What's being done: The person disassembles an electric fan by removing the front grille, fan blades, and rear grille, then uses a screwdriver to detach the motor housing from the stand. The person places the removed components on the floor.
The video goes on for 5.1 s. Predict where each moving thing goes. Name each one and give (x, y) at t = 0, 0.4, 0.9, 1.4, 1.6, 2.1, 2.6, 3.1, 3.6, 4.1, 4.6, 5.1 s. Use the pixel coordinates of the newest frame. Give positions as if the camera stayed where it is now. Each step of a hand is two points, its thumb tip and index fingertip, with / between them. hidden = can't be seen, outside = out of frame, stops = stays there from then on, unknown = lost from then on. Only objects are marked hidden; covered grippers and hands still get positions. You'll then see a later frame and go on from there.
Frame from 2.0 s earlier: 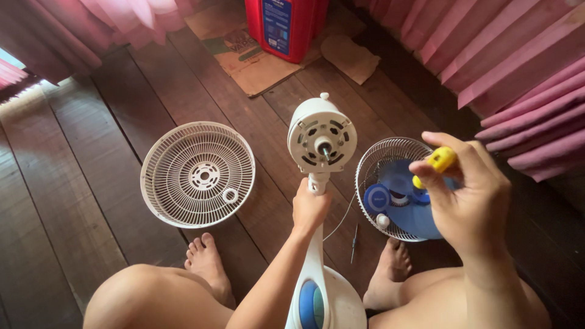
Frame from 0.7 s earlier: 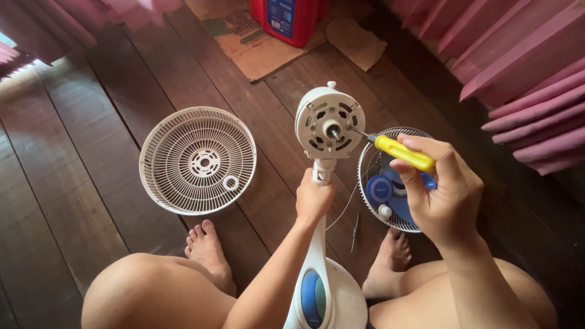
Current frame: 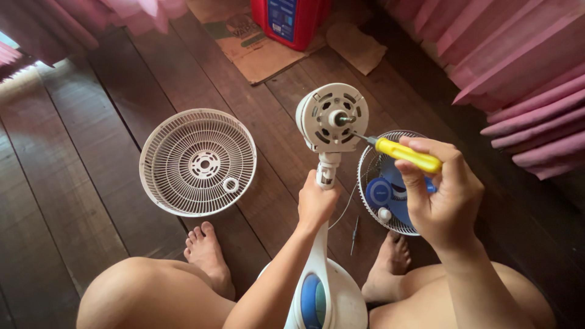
yellow-handled screwdriver: (397, 151) (392, 154) (385, 157) (382, 155) (384, 152) (390, 152) (376, 157) (374, 149) (372, 145) (370, 146) (367, 147) (375, 151)
right hand: (400, 162)/(415, 145) (392, 164)/(408, 148) (386, 166)/(400, 148) (379, 163)/(395, 147) (386, 158)/(400, 142) (396, 157)/(409, 146) (373, 163)/(390, 145) (376, 160)/(394, 130) (378, 157)/(393, 137) (381, 156)/(402, 139) (376, 158)/(397, 150) (380, 159)/(412, 150)

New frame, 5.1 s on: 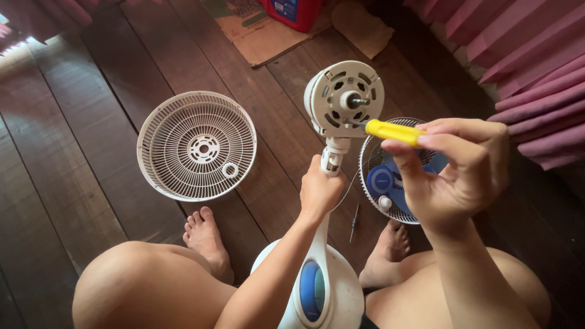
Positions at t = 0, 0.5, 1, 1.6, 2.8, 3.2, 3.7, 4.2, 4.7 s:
white fan stand with motor housing: (333, 158) (336, 158) (337, 158) (339, 158) (335, 160) (334, 160) (327, 165) (350, 161) (356, 135)
yellow-handled screwdriver: (388, 132) (396, 138) (398, 142) (405, 140) (402, 135) (413, 135) (425, 156) (513, 172) outside
left hand: (337, 170)/(328, 166) (344, 172)/(330, 165) (345, 173)/(331, 165) (344, 172)/(332, 164) (345, 173)/(331, 165) (349, 172)/(332, 161) (348, 177)/(330, 159) (368, 175)/(341, 155) (353, 165)/(332, 140)
right hand: (393, 140)/(429, 131) (404, 157)/(448, 152) (404, 160)/(444, 156) (411, 160)/(468, 150) (407, 148)/(451, 135) (425, 148)/(467, 137) (439, 175)/(519, 168) (484, 187)/(568, 183) (504, 192)/outside

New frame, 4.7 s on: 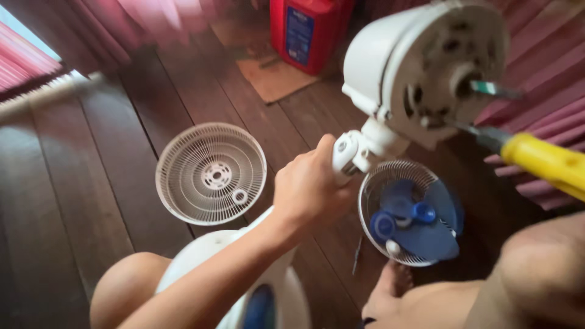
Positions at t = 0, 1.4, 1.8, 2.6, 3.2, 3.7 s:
white fan stand with motor housing: (355, 152) (296, 295) (283, 285) (289, 300) stops
yellow-handled screwdriver: (535, 157) (497, 277) (349, 216) (321, 220) (318, 215) (324, 212)
left hand: (352, 179)/(334, 155) (279, 327)/(277, 289) (279, 317)/(276, 299) (294, 327)/(292, 323) (294, 325)/(295, 322) (296, 321)/(295, 319)
right hand: (472, 203)/(548, 195) (477, 251)/(551, 235) (356, 223)/(377, 191) (323, 226)/(333, 193) (321, 221)/(327, 190) (332, 212)/(337, 183)

